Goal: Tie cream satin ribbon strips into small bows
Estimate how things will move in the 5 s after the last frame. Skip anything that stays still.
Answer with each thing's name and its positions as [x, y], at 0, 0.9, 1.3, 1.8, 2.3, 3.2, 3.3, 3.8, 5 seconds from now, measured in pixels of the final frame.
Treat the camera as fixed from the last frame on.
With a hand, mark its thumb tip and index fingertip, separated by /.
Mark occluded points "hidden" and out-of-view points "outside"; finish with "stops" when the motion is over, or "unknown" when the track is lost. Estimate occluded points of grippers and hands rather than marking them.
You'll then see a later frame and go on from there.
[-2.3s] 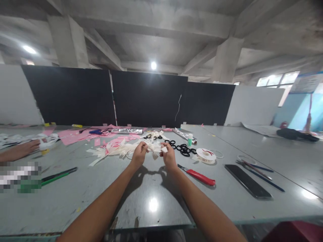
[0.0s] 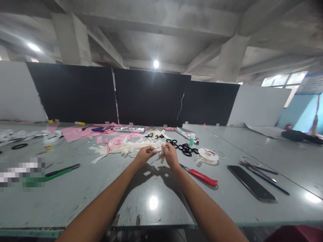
left hand: [157, 151]/[155, 151] [152, 144]/[151, 147] [153, 144]/[152, 146] [156, 148]/[155, 151] [155, 147]/[153, 151] stops
right hand: [162, 145]/[163, 148] [156, 148]/[158, 153] [158, 146]/[158, 149] [159, 147]/[159, 152] [156, 149]/[159, 152] [157, 150]/[156, 149] [157, 150]/[156, 149] [156, 150]/[155, 150] [163, 146]/[162, 147]

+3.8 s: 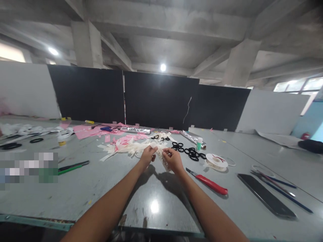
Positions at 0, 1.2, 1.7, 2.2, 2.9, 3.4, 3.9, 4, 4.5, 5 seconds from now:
right hand: [164, 153]/[162, 152] [171, 149]/[170, 150] [165, 154]/[164, 149] [168, 150]/[167, 151] [165, 151]/[165, 153] [167, 150]/[166, 150] [163, 151]/[161, 150] [163, 152]/[161, 149] [163, 151]/[163, 154] [160, 153]/[160, 147]

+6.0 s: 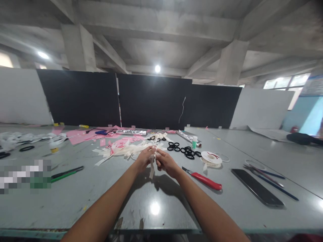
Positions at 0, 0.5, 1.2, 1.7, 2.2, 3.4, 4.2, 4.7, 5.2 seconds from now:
cream satin ribbon strip: [153, 159] [154, 159] [158, 152] [157, 151] stops
left hand: [156, 148]/[158, 151] [156, 149]/[159, 156] [157, 152]/[156, 147] [155, 151]/[154, 151] [152, 149]/[154, 145] [155, 146]/[153, 148] [154, 146]/[150, 148] [154, 147]/[155, 145] [155, 149]/[154, 148]
right hand: [156, 154]/[151, 151] [154, 162]/[150, 157] [162, 148]/[158, 146] [162, 149]/[158, 146] [160, 150]/[158, 145] [161, 149]/[159, 145] [159, 152]/[158, 146] [161, 149]/[161, 145] [158, 151]/[158, 146]

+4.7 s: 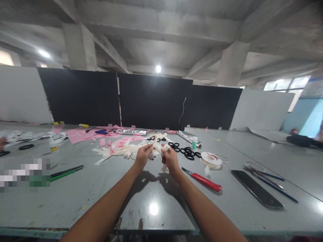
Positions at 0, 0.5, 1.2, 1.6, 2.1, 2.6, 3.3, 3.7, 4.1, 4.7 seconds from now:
left hand: [155, 147]/[155, 145] [155, 149]/[154, 148] [157, 149]/[155, 148] [159, 152]/[160, 146] [160, 151]/[160, 145] [163, 156]/[163, 147] [163, 156]/[164, 149] [166, 157]/[167, 146] [164, 153]/[164, 142] [160, 150]/[161, 138]
right hand: [161, 149]/[161, 145] [158, 151]/[158, 146] [162, 149]/[162, 143] [162, 149]/[162, 143] [163, 150]/[163, 143] [164, 148]/[162, 146] [164, 148]/[164, 149] [165, 148]/[165, 152] [164, 146]/[161, 149] [164, 151]/[161, 139]

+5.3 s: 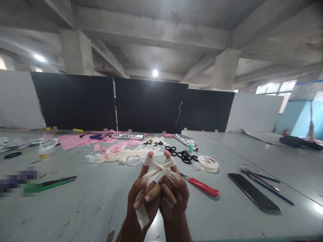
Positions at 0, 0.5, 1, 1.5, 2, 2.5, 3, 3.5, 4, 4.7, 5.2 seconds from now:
cream satin ribbon strip: [159, 169] [162, 179] [162, 178] [166, 189] [165, 184] [161, 179] [164, 185] [160, 181] [147, 170] [156, 163] [160, 160]
left hand: [148, 178]/[151, 157] [162, 183]/[158, 159] [152, 190]/[156, 162] [163, 197]/[162, 165] [159, 196]/[159, 166] [156, 190]/[155, 164] [163, 187]/[160, 165] [156, 186]/[154, 163] [146, 170]/[143, 156] [156, 164]/[157, 161] [158, 163]/[158, 160]
right hand: [176, 176]/[172, 153] [166, 186]/[163, 162] [173, 187]/[163, 159] [170, 205]/[164, 165] [173, 189]/[161, 162] [164, 188]/[165, 162] [161, 194]/[167, 163] [167, 194]/[157, 168] [180, 170]/[171, 166] [155, 151]/[155, 157] [159, 154]/[160, 155]

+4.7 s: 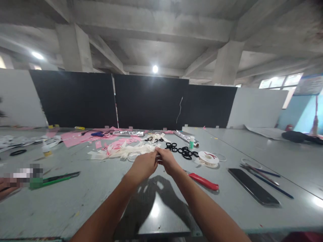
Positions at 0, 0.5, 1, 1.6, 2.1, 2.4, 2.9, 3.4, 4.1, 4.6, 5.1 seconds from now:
cream satin ribbon strip: [156, 159] [160, 156] [157, 152] [154, 154] [155, 151] [157, 155] [157, 156] [159, 149] [157, 158] [156, 162] [151, 168]
left hand: [156, 159]/[157, 156] [158, 158]/[159, 156] [152, 149]/[154, 152] [153, 150]/[151, 146] [155, 151]/[154, 151] [156, 153]/[156, 154] [156, 154]/[154, 156] [154, 152]/[150, 152] [154, 151]/[156, 147] [156, 152]/[155, 153] [152, 155]/[151, 156]
right hand: [155, 147]/[155, 153] [159, 150]/[160, 151] [165, 152]/[163, 146] [156, 153]/[155, 154] [157, 152]/[156, 152] [157, 151]/[157, 153] [159, 151]/[159, 152] [168, 146]/[168, 149] [161, 150]/[162, 154] [152, 158]/[153, 162] [155, 162]/[155, 165]

